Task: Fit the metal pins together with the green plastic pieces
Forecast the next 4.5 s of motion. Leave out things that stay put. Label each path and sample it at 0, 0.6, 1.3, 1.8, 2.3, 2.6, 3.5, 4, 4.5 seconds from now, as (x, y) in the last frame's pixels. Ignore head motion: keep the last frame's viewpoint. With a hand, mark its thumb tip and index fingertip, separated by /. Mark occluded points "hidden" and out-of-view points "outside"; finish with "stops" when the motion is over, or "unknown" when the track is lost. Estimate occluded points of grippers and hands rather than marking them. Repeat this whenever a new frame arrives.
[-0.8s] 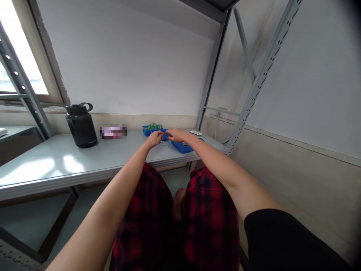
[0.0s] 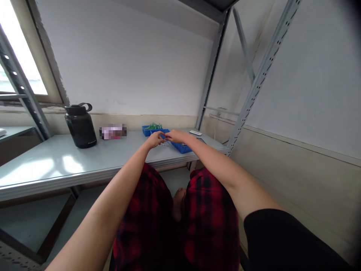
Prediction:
right hand: (166, 140)/(165, 140) (173, 139)/(172, 141) (172, 140)/(172, 143) (169, 142)/(171, 142) (166, 140)/(166, 141) (166, 139)/(166, 139) (167, 134)/(165, 133) (170, 139)/(170, 139) (170, 140)/(169, 140)

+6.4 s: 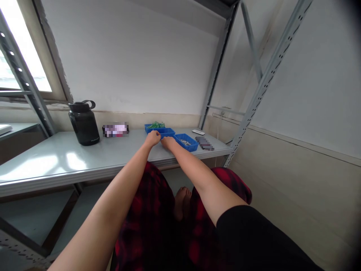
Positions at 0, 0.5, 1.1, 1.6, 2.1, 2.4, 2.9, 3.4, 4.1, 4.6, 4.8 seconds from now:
left hand: (159, 138)/(161, 138) (167, 137)/(167, 137) (168, 138)/(167, 140) (167, 138)/(167, 140) (167, 139)/(166, 141) (166, 139)/(166, 141) (167, 140)/(166, 141) (167, 140)/(167, 142) (168, 137)/(167, 138) (168, 134)/(167, 136) (169, 137)/(168, 139)
right hand: (164, 143)/(162, 144) (161, 134)/(161, 134) (173, 141)/(172, 140) (173, 140)/(172, 142) (174, 143)/(173, 143) (174, 143)/(173, 143) (174, 142)/(174, 143) (174, 143)/(175, 143) (173, 141)/(174, 141) (169, 134)/(167, 132) (169, 135)/(167, 135)

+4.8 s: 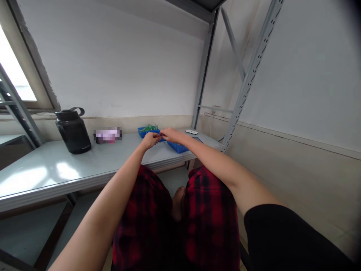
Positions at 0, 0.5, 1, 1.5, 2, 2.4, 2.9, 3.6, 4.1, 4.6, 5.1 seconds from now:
right hand: (162, 137)/(161, 137) (163, 138)/(163, 138) (167, 138)/(166, 139) (170, 139)/(168, 141) (169, 140)/(170, 142) (167, 140)/(168, 142) (167, 140)/(166, 142) (163, 138)/(162, 137) (163, 140)/(162, 139) (167, 138)/(167, 139) (168, 138)/(169, 140)

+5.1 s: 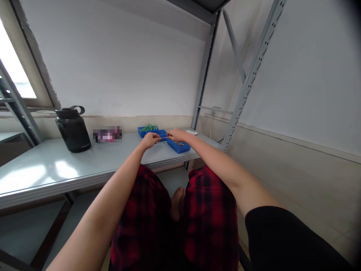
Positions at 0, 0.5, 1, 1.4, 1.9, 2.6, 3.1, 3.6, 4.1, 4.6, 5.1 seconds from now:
left hand: (162, 139)/(160, 141) (162, 139)/(160, 141) (163, 139)/(160, 141) (162, 140)/(160, 141) (162, 140)/(160, 141) (166, 153)/(166, 152) (168, 149)/(164, 149) (158, 131)/(153, 134) (158, 126)/(154, 134) (164, 131)/(159, 130) (166, 131)/(166, 123)
right hand: (168, 138)/(169, 140) (169, 138)/(168, 140) (171, 137)/(171, 138) (180, 136)/(179, 136) stops

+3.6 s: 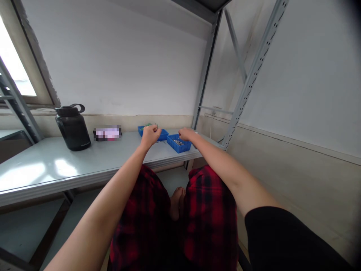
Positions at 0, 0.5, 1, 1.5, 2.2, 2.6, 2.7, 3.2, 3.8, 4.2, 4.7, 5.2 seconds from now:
thin metal pin: hidden hidden hidden hidden hidden hidden hidden hidden (158, 141) (157, 137) (155, 132) (160, 134)
left hand: (158, 131)/(153, 134) (158, 125)/(154, 134) (164, 130)/(159, 130) (166, 131)/(166, 123) (157, 138)/(157, 137) (153, 141)/(155, 140) (154, 141)/(156, 141) (153, 138)/(155, 137) (154, 138)/(155, 138) (155, 136)/(157, 136) (155, 133)/(156, 134) (158, 134)/(160, 137)
right hand: (181, 138)/(180, 138) (181, 138)/(180, 138) (180, 138)/(180, 138) (180, 138)/(180, 138) (179, 137)/(179, 137) (160, 139)/(159, 140) (156, 140)/(156, 140) (163, 144)/(162, 144) (164, 143)/(162, 143) (162, 132)/(161, 132) (156, 133)/(156, 132) (163, 136)/(163, 138)

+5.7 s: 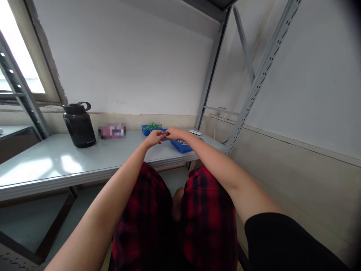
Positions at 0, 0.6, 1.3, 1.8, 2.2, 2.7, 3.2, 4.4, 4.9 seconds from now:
right hand: (165, 139)/(168, 141) (165, 136)/(163, 135) (172, 137)/(171, 138) (174, 141)/(172, 142) (170, 139)/(170, 141) (169, 136)/(171, 139) (167, 138)/(170, 141) stops

